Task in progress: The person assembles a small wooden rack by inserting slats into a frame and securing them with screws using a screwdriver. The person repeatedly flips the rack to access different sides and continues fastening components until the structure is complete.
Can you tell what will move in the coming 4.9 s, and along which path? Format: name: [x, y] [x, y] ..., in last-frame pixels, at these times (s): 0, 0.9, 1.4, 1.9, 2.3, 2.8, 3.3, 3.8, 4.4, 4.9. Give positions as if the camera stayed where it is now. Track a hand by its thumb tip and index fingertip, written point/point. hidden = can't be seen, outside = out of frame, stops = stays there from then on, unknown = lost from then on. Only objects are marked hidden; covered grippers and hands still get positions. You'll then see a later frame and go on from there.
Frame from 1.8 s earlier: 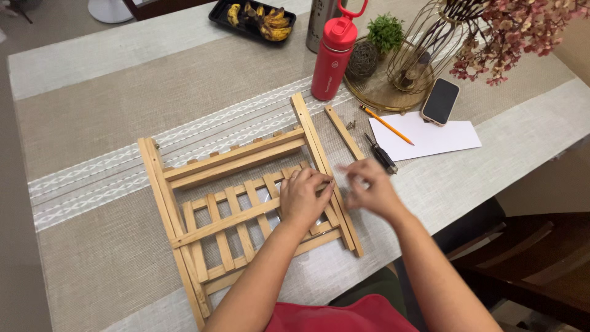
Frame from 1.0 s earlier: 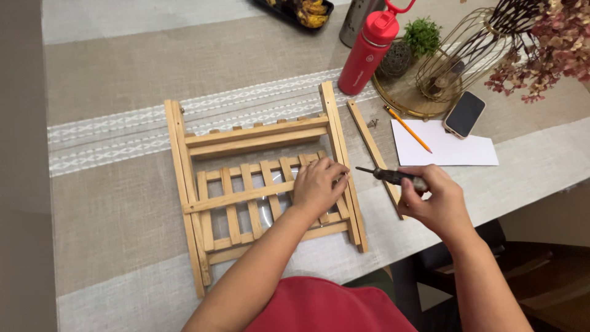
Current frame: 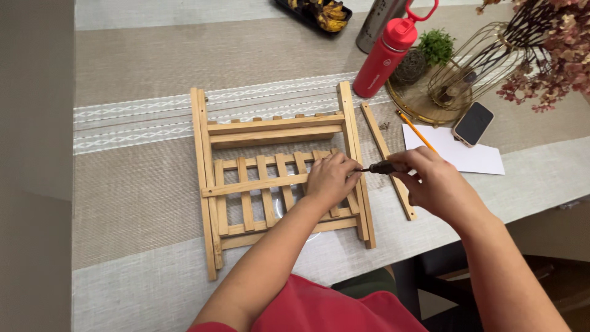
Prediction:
black-handled screwdriver: [385, 168] [381, 171] [378, 166] [382, 166] [378, 168] [378, 163] [381, 163] [379, 160] [377, 160] [374, 162]
left hand: [361, 175]/[358, 169] [361, 176]/[361, 168] [363, 174]/[361, 168] [361, 177]/[362, 167] [367, 174]/[370, 165] [375, 177]/[379, 154] [372, 170]/[385, 155] [375, 170]/[380, 156] stops
right hand: [396, 175]/[390, 158] [384, 158]/[402, 167] [381, 171]/[384, 162] [384, 158]/[406, 164] [384, 157]/[390, 144] [385, 163]/[394, 155] [385, 170]/[391, 159] [387, 173]/[384, 157] [384, 170]/[383, 156] [377, 159]/[388, 158]

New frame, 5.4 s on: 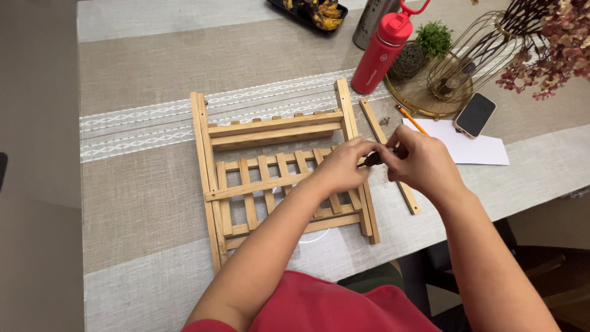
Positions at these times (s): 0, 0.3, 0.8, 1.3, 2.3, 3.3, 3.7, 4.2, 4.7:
left hand: [371, 171]/[380, 148] [377, 167]/[378, 150] [377, 172]/[379, 153] [371, 160]/[380, 149] [342, 185]/[338, 159] [227, 189]/[216, 175] stops
right hand: [378, 151]/[391, 152] [379, 162]/[383, 141] [372, 153]/[390, 156] [377, 161]/[388, 152] [379, 164]/[383, 147] [373, 166]/[379, 151] [372, 164]/[385, 154] stops

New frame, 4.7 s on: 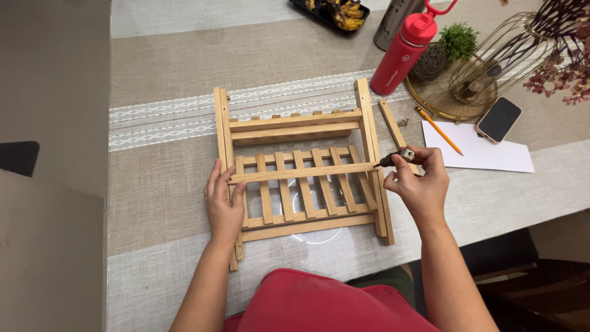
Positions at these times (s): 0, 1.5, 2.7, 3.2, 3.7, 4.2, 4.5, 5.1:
black-handled screwdriver: [393, 160] [443, 155] [399, 176] [398, 182] stops
left hand: [245, 182]/[235, 169] [308, 183]/[311, 168] [373, 176]/[383, 165] [347, 161]/[352, 157] [319, 169]/[326, 163] [303, 174]/[311, 169] [310, 179]/[317, 172] [232, 193]/[223, 181]
right hand: [392, 161]/[409, 153] [461, 151]/[472, 155] [413, 173]/[414, 167] [418, 122]/[414, 116] [410, 127]/[412, 127] [412, 138]/[416, 131] [399, 124]/[398, 122] [262, 191]/[259, 183]

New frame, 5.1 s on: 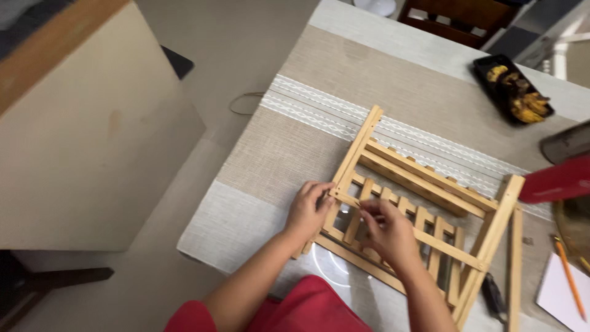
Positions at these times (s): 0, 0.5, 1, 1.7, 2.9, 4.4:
small metal screw: [357, 206] [334, 194] [338, 189] [338, 187] [346, 187] [338, 185]
left hand: [331, 199]/[331, 185] [334, 198]/[336, 186] [335, 191]/[339, 181] [337, 185]/[342, 179] [345, 201]/[340, 195] [338, 195]/[330, 191]
right hand: [360, 215]/[361, 206] [344, 198]/[343, 192] [344, 201]/[341, 192] [344, 197]/[342, 187] [355, 195]/[354, 188] [354, 202]/[344, 188]

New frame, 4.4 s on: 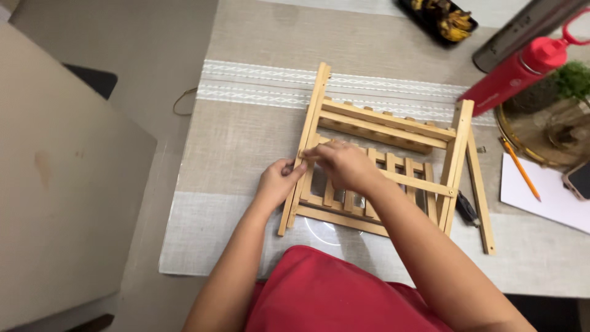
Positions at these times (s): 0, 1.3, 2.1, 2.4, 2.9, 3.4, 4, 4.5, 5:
black-handled screwdriver: [467, 209] [472, 208] [329, 148] [318, 148] [314, 148] [311, 149] [311, 142] stops
small metal screw: [302, 155] [318, 157] [304, 155] hidden hidden hidden hidden hidden hidden
left hand: [306, 164]/[297, 163] [319, 160]/[313, 154] [309, 158]/[305, 151] [310, 159]/[306, 152] [311, 159]/[307, 152] [312, 161]/[306, 151] [313, 153]/[310, 136] [317, 159]/[314, 138] [312, 145]/[320, 129]
right hand: [322, 166]/[309, 155] [467, 219]/[480, 203] [331, 158]/[335, 141] [318, 157]/[320, 139] [317, 157]/[314, 142] [297, 146]/[325, 142] [315, 142]/[311, 129] [307, 138]/[330, 140] [313, 148]/[307, 136]

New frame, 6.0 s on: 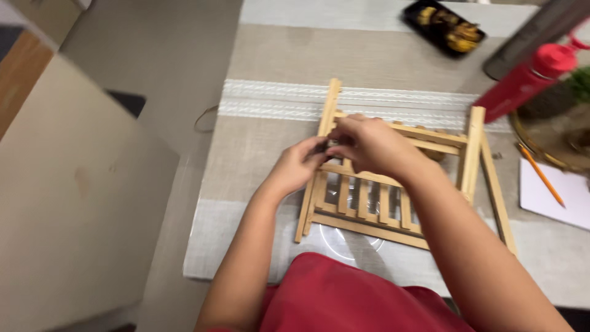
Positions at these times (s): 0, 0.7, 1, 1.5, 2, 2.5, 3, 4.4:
black-handled screwdriver: [325, 147] [324, 148] [322, 153] [321, 153] [325, 154] [321, 159] [324, 158] [327, 150]
left hand: [325, 155]/[328, 139] [331, 163]/[327, 137] [323, 163]/[325, 144] [323, 160]/[325, 145] [324, 157]/[330, 141] [326, 166]/[331, 155] [328, 167]/[327, 150] [326, 157]/[331, 141]
right hand: [331, 154]/[335, 138] [327, 152]/[332, 139] [325, 161]/[323, 145] [319, 150]/[326, 138] [331, 159]/[335, 144] [331, 168]/[317, 151] [322, 150]/[341, 150] [328, 157]/[326, 143]

